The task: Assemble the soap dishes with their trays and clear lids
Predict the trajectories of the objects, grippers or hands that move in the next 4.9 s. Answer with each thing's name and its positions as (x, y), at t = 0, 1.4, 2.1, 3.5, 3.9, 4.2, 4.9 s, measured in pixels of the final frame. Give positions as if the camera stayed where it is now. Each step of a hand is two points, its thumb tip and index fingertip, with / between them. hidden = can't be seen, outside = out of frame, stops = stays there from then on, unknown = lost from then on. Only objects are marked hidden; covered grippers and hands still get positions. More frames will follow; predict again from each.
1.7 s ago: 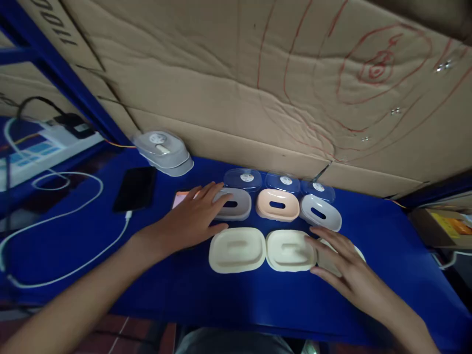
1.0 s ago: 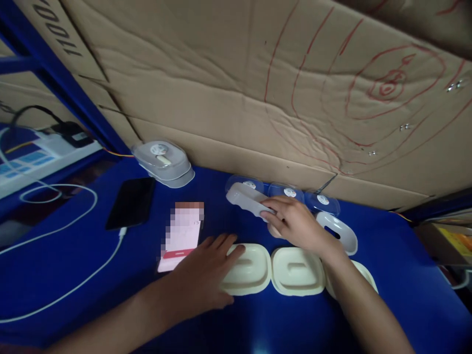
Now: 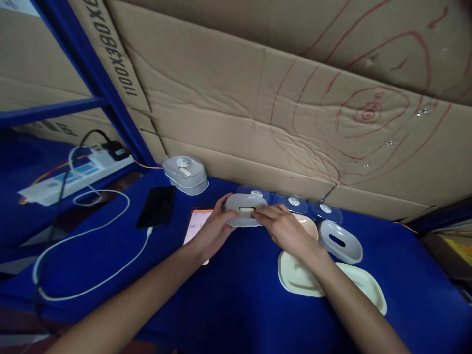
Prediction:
gray slotted soap tray: (245, 209) (246, 217) (250, 224) (245, 210) (245, 212) (247, 215) (254, 246)
clear lid with sticker: (253, 195) (246, 210) (248, 219) (246, 204) (245, 207) (248, 211) (256, 241)
left hand: (241, 213)/(233, 193) (230, 196)/(240, 201) (243, 211)/(245, 202) (226, 194)/(247, 194) (228, 195)/(250, 193) (233, 200)/(241, 198) (246, 259)/(259, 231)
right hand: (264, 223)/(249, 218) (258, 221)/(254, 207) (261, 243)/(254, 199) (250, 227)/(252, 190) (251, 231)/(252, 190) (251, 231)/(250, 196) (301, 226)/(289, 213)

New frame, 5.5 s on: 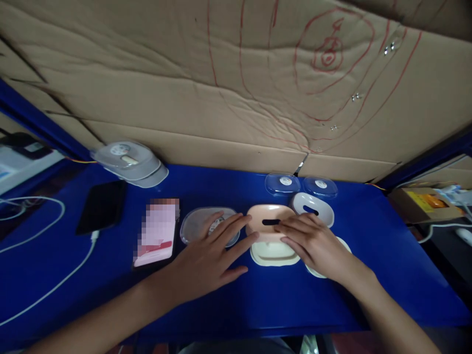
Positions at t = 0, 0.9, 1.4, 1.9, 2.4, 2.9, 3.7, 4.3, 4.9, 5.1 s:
peach slotted soap tray: (271, 221) (265, 256) (262, 257) (260, 242) (258, 246) (260, 246) (262, 245) (267, 221) (259, 234) (259, 233)
clear lid with sticker: (282, 183) (282, 183) (269, 190) (277, 201) (262, 244) (263, 243) (265, 241) (270, 217) (261, 230) (261, 229)
left hand: (244, 260)/(259, 234) (249, 278)/(267, 253) (246, 280)/(265, 250) (246, 265)/(251, 227) (247, 265)/(250, 220) (248, 266)/(258, 226) (249, 266)/(255, 221) (235, 236)/(244, 219) (248, 249)/(250, 228) (245, 247)/(249, 232)
right hand: (285, 237)/(270, 227) (281, 278)/(268, 261) (274, 214)/(264, 183) (278, 222)/(276, 191) (270, 267)/(257, 234) (270, 270)/(259, 232) (267, 269)/(257, 229) (270, 236)/(267, 206) (266, 257)/(258, 217) (264, 257)/(255, 219)

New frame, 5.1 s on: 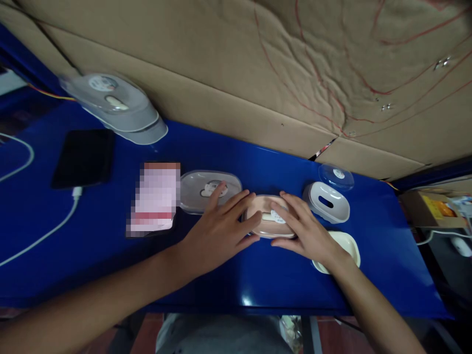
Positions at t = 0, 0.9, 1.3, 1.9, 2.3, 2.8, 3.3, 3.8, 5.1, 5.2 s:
light gray slotted soap tray: (327, 203) (327, 203) (328, 201) (341, 249) (328, 251) (282, 264) (282, 265) (285, 259) stops
clear lid with sticker: (337, 176) (337, 176) (337, 176) (337, 176) (337, 176) (337, 176) (335, 178) (329, 233) (287, 257) (288, 258)
left hand: (256, 231)/(261, 217) (248, 222)/(255, 192) (255, 227)/(264, 205) (258, 224)/(266, 204) (259, 228)/(267, 209) (262, 286)/(274, 281) (264, 294)/(271, 282) (263, 269)/(274, 270) (265, 272)/(269, 254) (266, 273)/(269, 255)
right hand: (273, 244)/(273, 204) (279, 238)/(279, 194) (330, 218)/(327, 199) (356, 279)/(350, 260) (337, 275)/(333, 261) (300, 290)/(284, 280) (332, 190)/(334, 174) (325, 255)/(319, 213) (283, 283)/(278, 243) (284, 284)/(279, 243)

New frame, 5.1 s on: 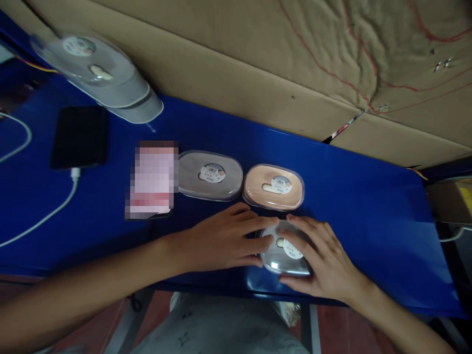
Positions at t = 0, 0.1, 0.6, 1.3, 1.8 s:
light gray slotted soap tray: (286, 250) (288, 251) (286, 256) (333, 227) (331, 202)
clear lid with sticker: (288, 247) (289, 248) (288, 254) (335, 222) (334, 197)
left hand: (263, 261)/(268, 244) (264, 263)/(269, 245) (262, 276)/(272, 245) (229, 203)/(237, 176) (247, 194)/(242, 163)
right hand: (282, 272)/(279, 232) (283, 273)/(280, 233) (283, 276)/(283, 234) (333, 246)/(338, 215) (290, 208)/(314, 174)

